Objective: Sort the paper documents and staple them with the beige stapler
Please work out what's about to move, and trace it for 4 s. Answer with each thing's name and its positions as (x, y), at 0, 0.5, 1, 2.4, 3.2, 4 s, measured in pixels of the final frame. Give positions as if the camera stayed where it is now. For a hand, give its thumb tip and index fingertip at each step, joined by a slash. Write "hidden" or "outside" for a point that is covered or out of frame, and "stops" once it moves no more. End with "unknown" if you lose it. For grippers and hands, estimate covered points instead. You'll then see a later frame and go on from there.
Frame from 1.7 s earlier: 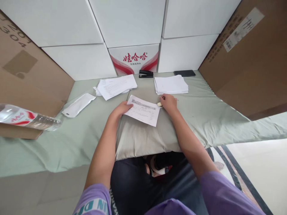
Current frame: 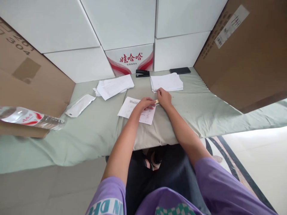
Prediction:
beige stapler: (157, 102) (159, 99) (163, 95) (163, 98) (167, 99) (168, 100)
left hand: (157, 102)/(154, 102) (156, 104)/(153, 102) (153, 104)/(154, 103) (153, 98)/(152, 99) (155, 105)/(154, 106) (141, 100)/(141, 100)
right hand: (158, 91)/(156, 92) (162, 88)/(160, 89) (167, 86)/(165, 86) (180, 77)/(176, 87) (182, 90)/(179, 88) (161, 89)/(160, 90)

